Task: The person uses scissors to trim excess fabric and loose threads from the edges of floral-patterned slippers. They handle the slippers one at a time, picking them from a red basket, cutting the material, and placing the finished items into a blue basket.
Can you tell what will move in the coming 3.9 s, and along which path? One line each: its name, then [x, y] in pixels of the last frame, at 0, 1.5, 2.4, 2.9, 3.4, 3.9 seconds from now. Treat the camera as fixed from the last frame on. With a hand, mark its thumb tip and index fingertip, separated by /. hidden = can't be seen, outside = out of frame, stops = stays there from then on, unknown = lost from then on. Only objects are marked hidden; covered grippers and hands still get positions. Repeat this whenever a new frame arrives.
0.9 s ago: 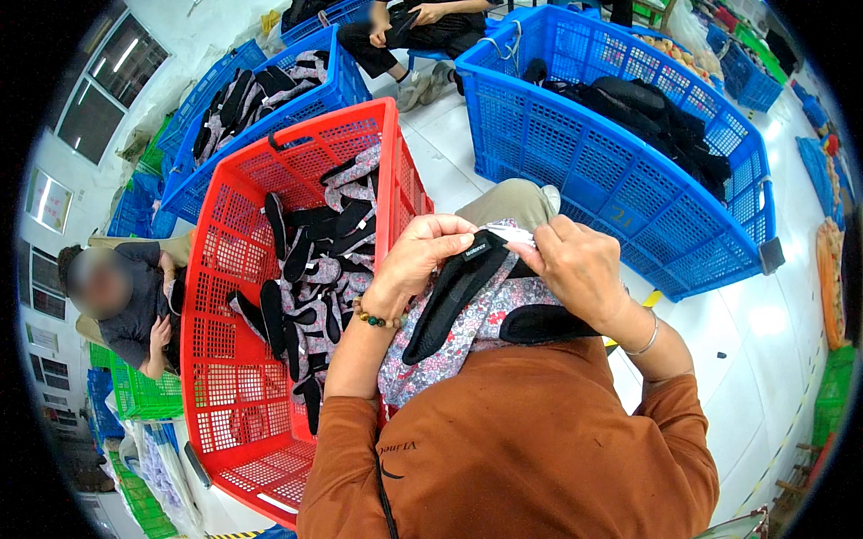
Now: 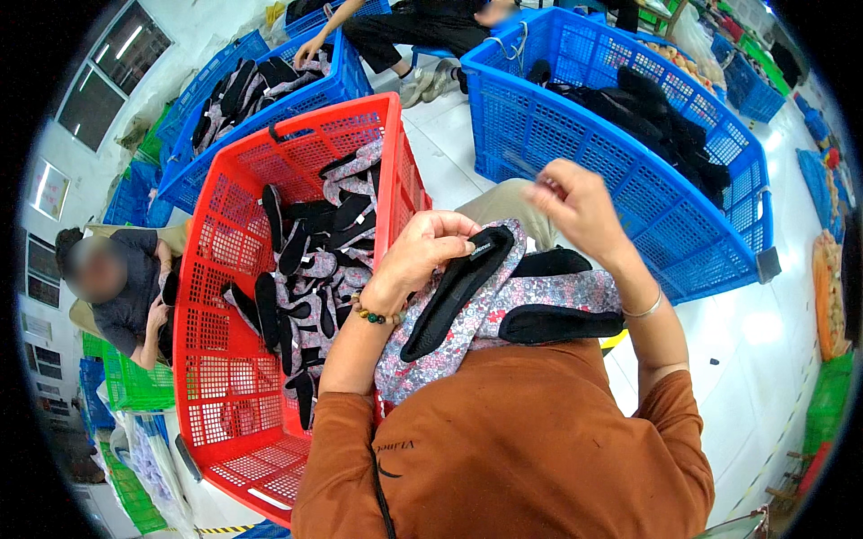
small metal scissors: [542, 187] [616, 245] [551, 207] [503, 184] [564, 203] [523, 241]
floral slipper with black sole: [449, 305] [498, 300] [525, 297] stops
floral slipper with black trim: [550, 305] [576, 295] [509, 199] [491, 219] [476, 209] [481, 205]
left hand: [470, 246]/[479, 236] [524, 309]/[532, 283] [495, 216]/[499, 220] [476, 223]/[489, 219] [451, 208]/[459, 219] [450, 214]/[461, 221]
right hand: [520, 197]/[540, 194] [616, 258]/[612, 271] [524, 201]/[529, 187] [511, 202]/[516, 182] [549, 225]/[559, 218] [521, 258]/[541, 253]

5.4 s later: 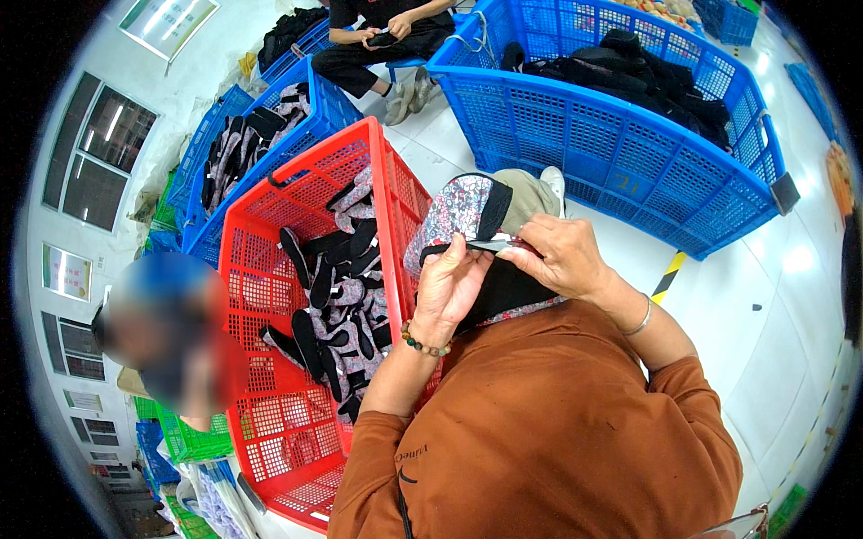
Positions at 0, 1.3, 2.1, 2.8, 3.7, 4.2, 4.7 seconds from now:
small metal scissors: [502, 244] [512, 233] [513, 237] [502, 233] [464, 238] [512, 203] [505, 241]
floral slipper with black trim: [458, 218] [462, 220] [467, 214] [436, 204] [423, 206] [434, 197] [447, 238]
left hand: [449, 234]/[475, 229] [451, 235]/[471, 225] [457, 227]/[476, 222] [412, 221]/[424, 207] [401, 226]/[414, 214] [405, 214]/[432, 205] [480, 242]/[497, 236]
right hand: [504, 257]/[530, 248] [509, 242]/[530, 240] [516, 253]/[539, 239] [500, 251]/[516, 230] [463, 251]/[483, 232] [505, 215]/[519, 205] [509, 253]/[505, 216]

